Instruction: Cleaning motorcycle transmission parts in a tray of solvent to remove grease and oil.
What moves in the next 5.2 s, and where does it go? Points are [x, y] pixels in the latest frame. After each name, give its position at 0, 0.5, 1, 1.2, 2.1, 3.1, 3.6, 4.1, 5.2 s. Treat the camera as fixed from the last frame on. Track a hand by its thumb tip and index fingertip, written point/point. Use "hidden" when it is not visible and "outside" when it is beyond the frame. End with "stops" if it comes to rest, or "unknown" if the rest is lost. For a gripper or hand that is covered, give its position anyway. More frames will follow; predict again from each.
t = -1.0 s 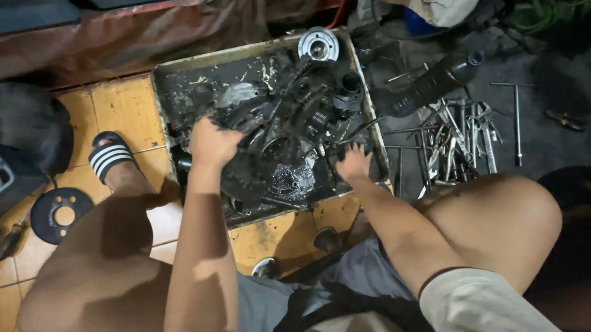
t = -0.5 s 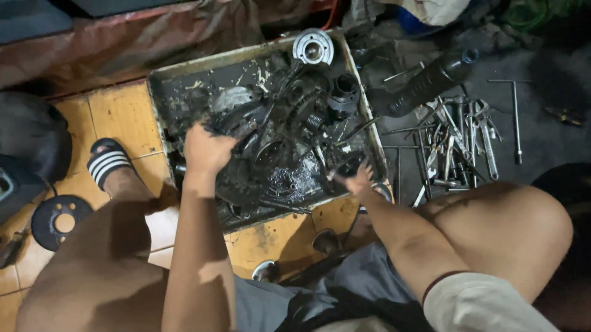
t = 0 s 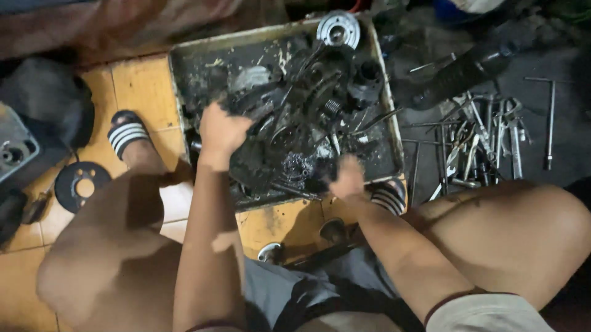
large black engine casing: [266, 129] [265, 130] [263, 131] [266, 130] [251, 131] [253, 128] [247, 126] [250, 129] [263, 128]
transmission shaft with large gear: [272, 185] [260, 192] [274, 194] [303, 203] [304, 176] [285, 172] [290, 172] [302, 176] [330, 170]
left hand: [246, 125]/[243, 124] [245, 125]/[242, 126] [244, 125]/[240, 124] [246, 124]/[241, 121] [234, 121]/[232, 123] [235, 124]/[233, 123] [231, 125]/[232, 123] [234, 127]/[235, 127] [239, 121]/[240, 122]
right hand: [331, 182]/[349, 162] [284, 202]/[288, 204] [321, 199]/[326, 194] [338, 201]/[344, 196] [343, 184]/[345, 187] [320, 179]/[320, 160] [286, 184]/[285, 175] [305, 160]/[302, 160] [356, 175]/[354, 159]

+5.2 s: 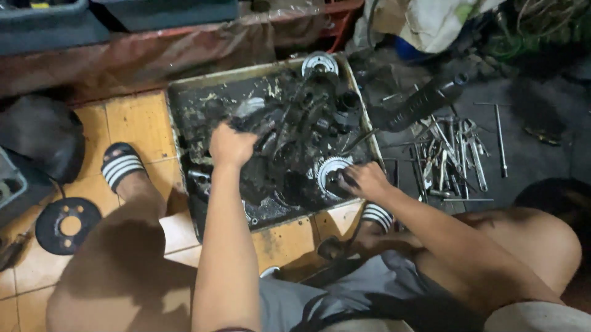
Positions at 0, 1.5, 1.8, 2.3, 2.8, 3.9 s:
large black engine casing: [270, 146] [269, 142] [265, 139] [260, 144] [263, 145] [283, 151]
transmission shaft with large gear: [334, 178] [337, 191] [316, 190] [312, 181] [312, 182] [375, 129]
left hand: [247, 140]/[249, 141] [252, 136]/[247, 138] [247, 137]/[243, 139] [245, 138]/[239, 140] [246, 139]/[241, 141] [264, 152]/[259, 151]
right hand: [349, 188]/[346, 173] [352, 208]/[360, 173] [326, 209]/[332, 176] [317, 195]/[327, 191] [312, 196]/[320, 198] [391, 136]/[402, 135]

